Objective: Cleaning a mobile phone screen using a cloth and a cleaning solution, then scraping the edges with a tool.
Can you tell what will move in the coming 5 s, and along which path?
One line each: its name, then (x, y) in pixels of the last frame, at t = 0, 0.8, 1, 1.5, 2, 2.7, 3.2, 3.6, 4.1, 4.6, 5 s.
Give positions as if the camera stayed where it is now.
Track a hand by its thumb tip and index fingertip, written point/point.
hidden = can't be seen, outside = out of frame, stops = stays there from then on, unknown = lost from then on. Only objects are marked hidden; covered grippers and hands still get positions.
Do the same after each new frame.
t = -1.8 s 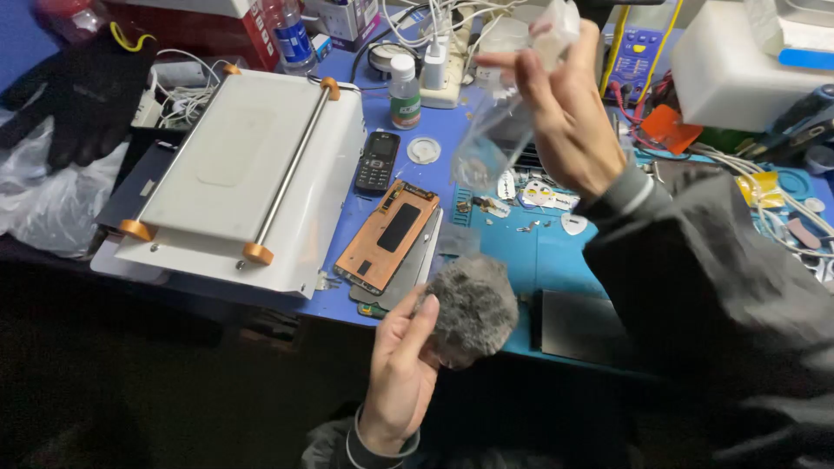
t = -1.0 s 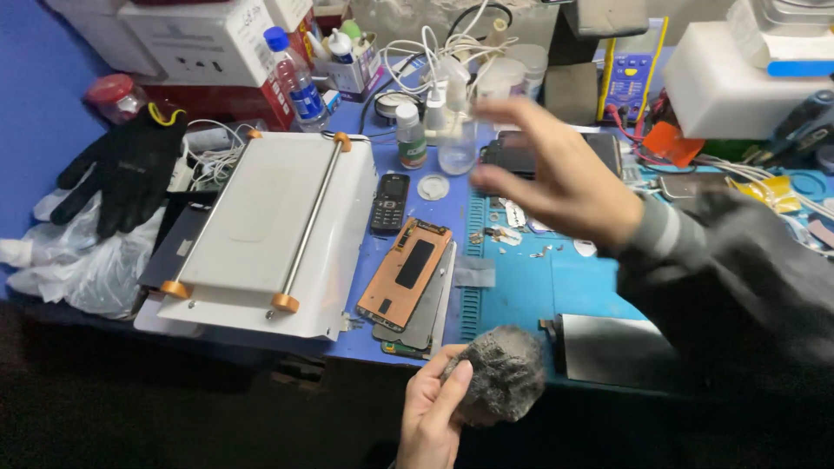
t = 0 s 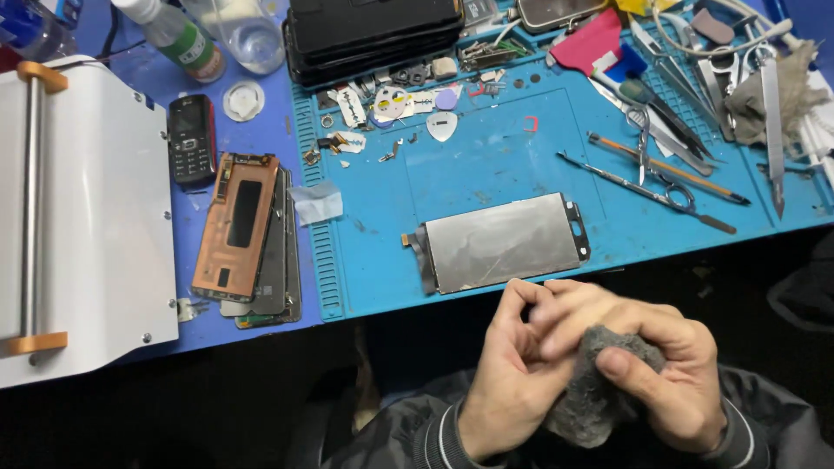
frayed grey cloth: (599, 380) (558, 231) (536, 240) (529, 251) (498, 249) (566, 228) (563, 232) (488, 250) (493, 245) (497, 244) (463, 277)
left hand: (594, 347)/(549, 321) (523, 338)/(536, 306) (520, 333)/(534, 299) (527, 324)/(539, 304) (527, 336)/(542, 305) (524, 317)/(540, 301) (527, 318)/(543, 301) (527, 334)/(547, 303) (527, 334)/(547, 304) (523, 335)/(546, 305) (530, 337)/(543, 318)
right hand: (608, 358)/(584, 364) (584, 233)/(557, 233) (570, 261)/(537, 239) (561, 277)/(532, 249) (529, 273)/(495, 246) (619, 239)/(562, 226) (610, 236)/(566, 231) (509, 271)/(489, 251) (510, 259)/(493, 243) (522, 270)/(497, 242) (492, 298)/(477, 279)

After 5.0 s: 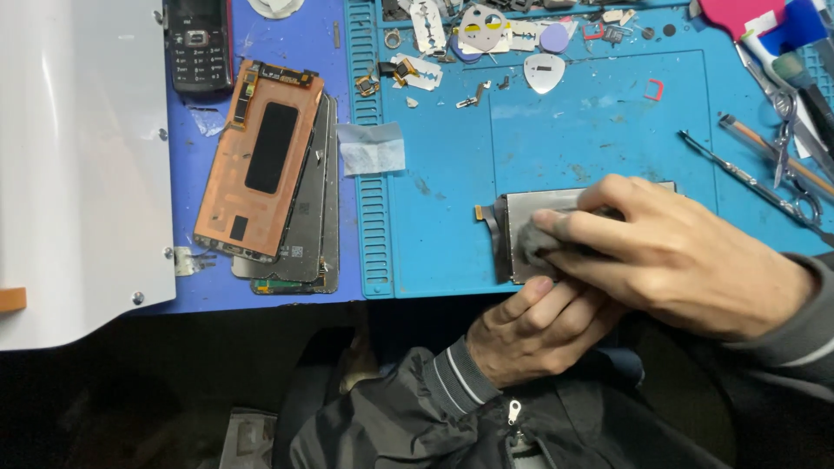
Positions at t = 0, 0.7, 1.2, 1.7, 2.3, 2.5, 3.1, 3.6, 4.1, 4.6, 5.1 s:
frayed grey cloth: (538, 241) (518, 203) (525, 230) (535, 266) (577, 251) (540, 256) (587, 238) (598, 257) (651, 246) (634, 254) (566, 268)
left hand: (598, 319)/(617, 300) (594, 321)/(621, 296) (594, 327)/(624, 301) (587, 328)/(607, 316) (529, 303)/(540, 281) (535, 297)/(540, 282) (538, 287)/(536, 285) (524, 299)/(537, 284) (526, 297)/(536, 286) (524, 299)/(539, 286) (526, 311)/(537, 287)
right hand: (577, 274)/(553, 245) (534, 225)/(525, 200) (556, 256)/(538, 234) (571, 302)/(549, 272) (614, 284)/(584, 252) (573, 285)/(554, 259) (623, 269)/(591, 235) (641, 290)/(604, 257) (702, 264)/(654, 241) (682, 275)/(641, 254) (609, 302)/(579, 270)

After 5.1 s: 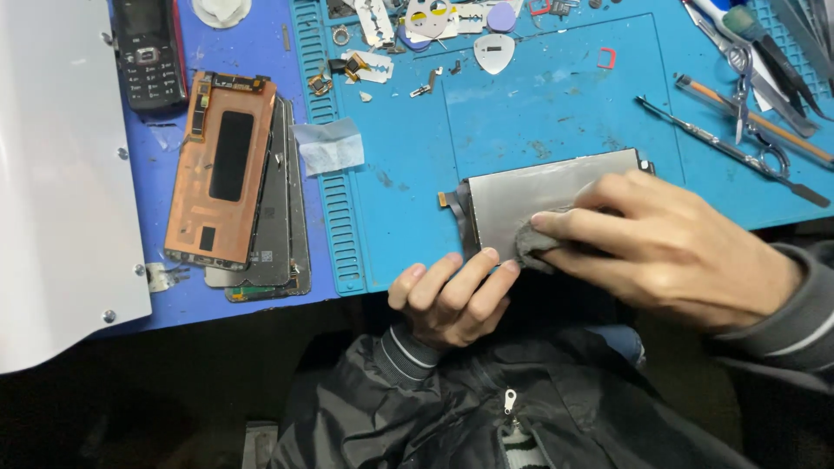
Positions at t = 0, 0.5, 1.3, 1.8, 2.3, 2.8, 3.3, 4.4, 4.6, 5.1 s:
frayed grey cloth: (534, 244) (559, 243) (560, 228) (584, 215) (521, 223) (522, 218) (526, 192) (485, 238) (486, 215) (543, 227)
left hand: (498, 291)/(508, 265) (512, 275)/(511, 267) (501, 280)/(509, 270) (512, 273)/(512, 270) (504, 285)/(513, 267) (505, 284)/(511, 267) (497, 281)/(509, 266) (488, 301)/(498, 293) (498, 292)/(495, 289) (499, 295)/(497, 294)
right hand: (577, 275)/(549, 245) (608, 276)/(570, 246) (611, 266)/(574, 233) (631, 238)/(589, 215) (552, 242)/(540, 228) (549, 245)/(540, 227) (545, 218)/(537, 195) (509, 263)/(506, 250) (498, 241)/(500, 222) (575, 258)/(555, 236)

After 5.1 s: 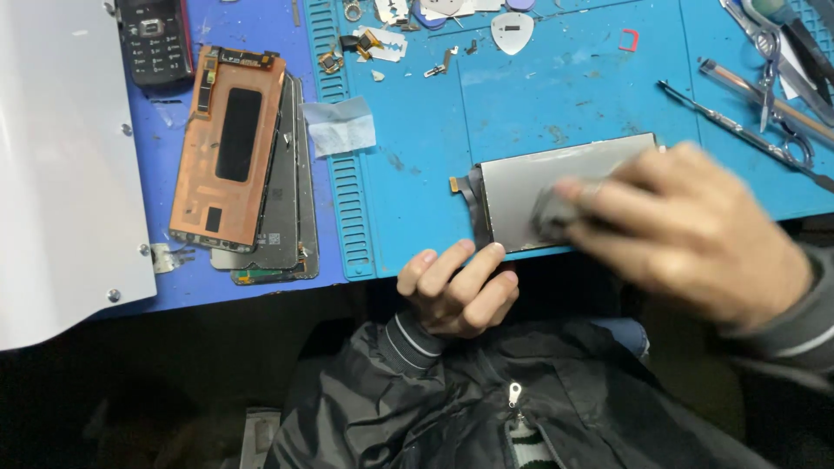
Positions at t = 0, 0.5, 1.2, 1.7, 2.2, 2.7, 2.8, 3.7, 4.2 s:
frayed grey cloth: (554, 212) (575, 214) (602, 179) (509, 211) (528, 189) (612, 159) (585, 157) (583, 194) (630, 155)
left hand: (507, 282)/(505, 280) (496, 272)/(499, 278) (494, 269)/(498, 278) (498, 273)/(498, 278) (496, 270)/(497, 276) (498, 271)/(498, 280) (498, 269)/(497, 278) (504, 271)/(497, 281) (494, 268)/(495, 281)
right hand: (587, 243)/(566, 221) (613, 242)/(594, 222) (640, 208)/(617, 188) (533, 235)/(528, 219) (552, 211)/(536, 193) (645, 179)/(621, 157) (600, 180)/(589, 152) (599, 204)/(611, 201) (668, 166)/(649, 145)

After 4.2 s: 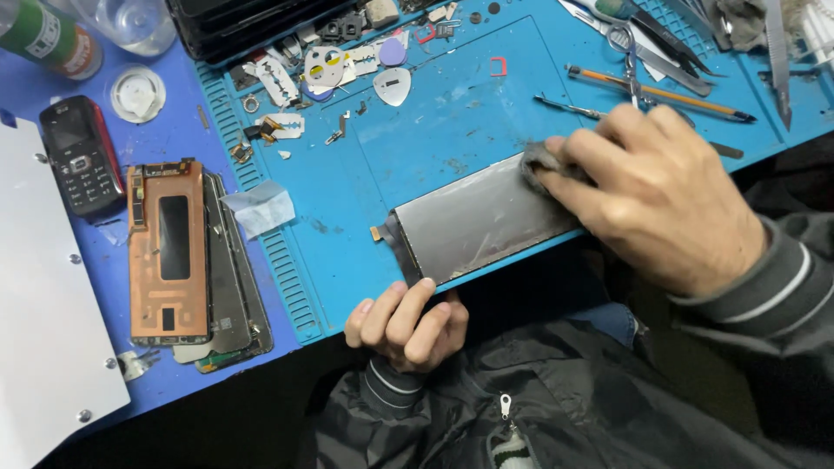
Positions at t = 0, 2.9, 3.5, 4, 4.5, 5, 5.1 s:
frayed grey cloth: (541, 165) (431, 144) stops
thin metal scraper tool: (580, 111) (580, 111) (580, 111) (580, 111) (630, 96) (594, 54) (592, 53)
right hand: (558, 173)/(537, 159) (367, 281)/(387, 260) (414, 229)/(429, 201) (637, 102)/(630, 69) (618, 106)/(624, 70) (610, 93)/(604, 78) (622, 77)/(608, 77)

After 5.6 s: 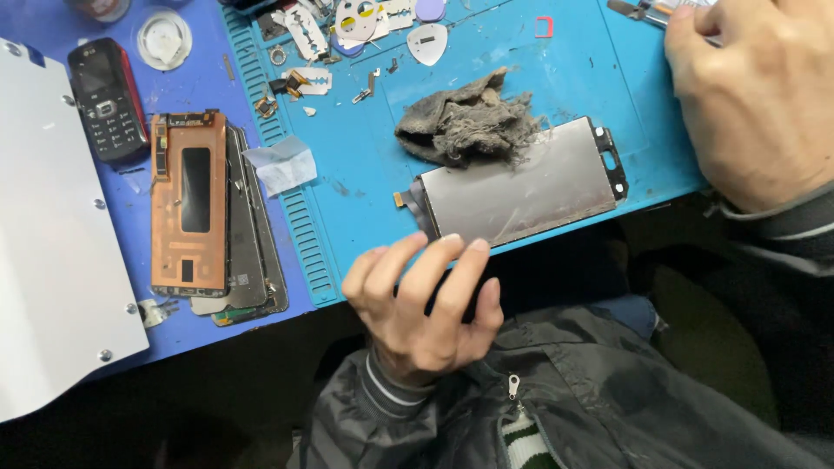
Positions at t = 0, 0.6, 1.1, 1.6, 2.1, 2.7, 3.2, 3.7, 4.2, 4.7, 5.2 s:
frayed grey cloth: (467, 124) (474, 99) (451, 107) stops
thin metal scraper tool: (658, 20) (810, 30) (712, 59) (516, 78) (525, 73) (507, 87) (457, 124) (443, 142) (419, 153) (428, 152) (415, 152)
left hand: (493, 280)/(481, 243) (488, 132)/(468, 79) (502, 275)/(504, 262) (500, 282)/(500, 280) (498, 278)/(503, 276) (498, 278)/(503, 273) (493, 279)/(500, 273) stops
right hand: (685, 16)/(702, 32) (766, 16)/(732, 21) (688, 51)/(721, 41) (617, 80)/(650, 55) (637, 78)/(670, 66) (618, 90)/(660, 77) (594, 118)/(637, 107) (578, 130)/(599, 145) (571, 148)/(611, 137) (569, 156)/(609, 148) (557, 160)/(590, 160)

